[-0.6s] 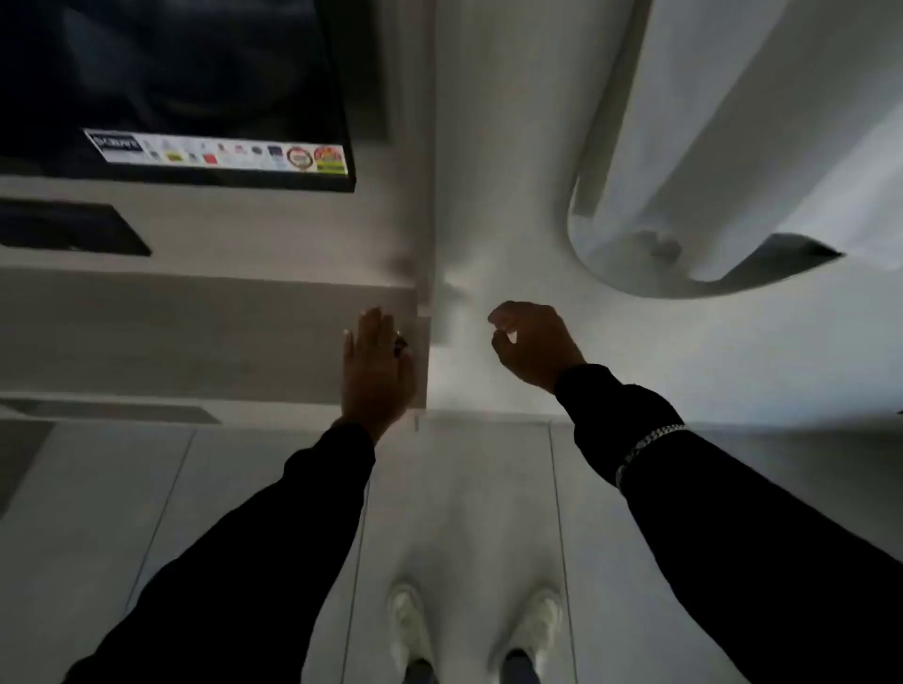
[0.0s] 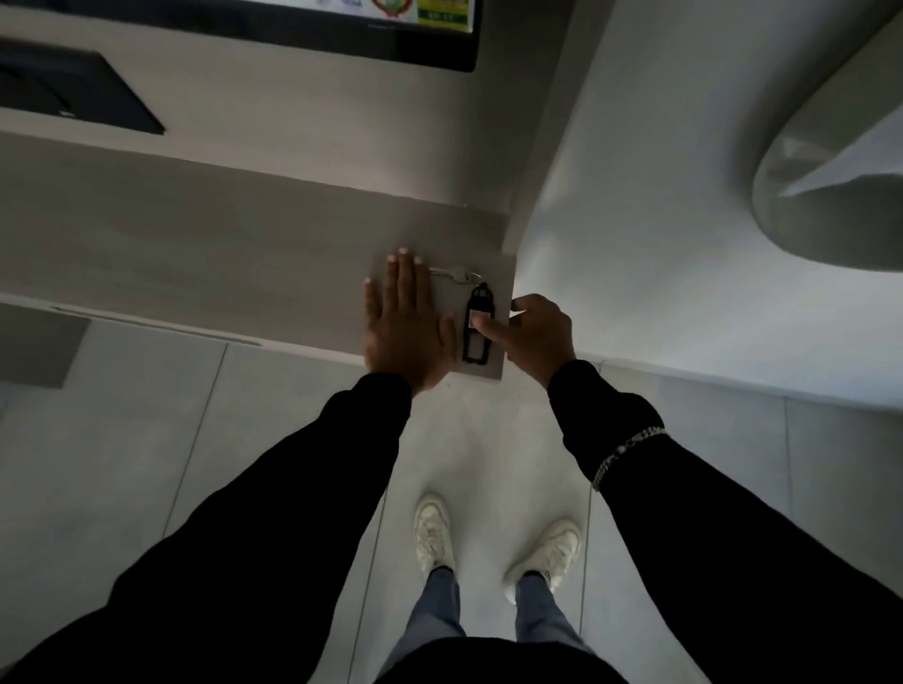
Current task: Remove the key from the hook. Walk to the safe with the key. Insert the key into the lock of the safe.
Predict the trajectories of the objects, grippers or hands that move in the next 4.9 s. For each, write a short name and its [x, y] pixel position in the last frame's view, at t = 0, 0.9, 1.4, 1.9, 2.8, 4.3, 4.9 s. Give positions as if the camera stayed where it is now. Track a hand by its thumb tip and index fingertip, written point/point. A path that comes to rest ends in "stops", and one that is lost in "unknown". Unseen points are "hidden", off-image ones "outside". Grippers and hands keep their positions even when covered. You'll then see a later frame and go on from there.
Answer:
silver key with black numbered key tag: [480, 313] [729, 520] outside outside hidden hidden hidden
left hand: [447, 314]/[414, 264] [586, 448]/[589, 382] outside outside outside unknown
right hand: [474, 316]/[505, 317] [722, 500]/[714, 488] outside outside outside unknown

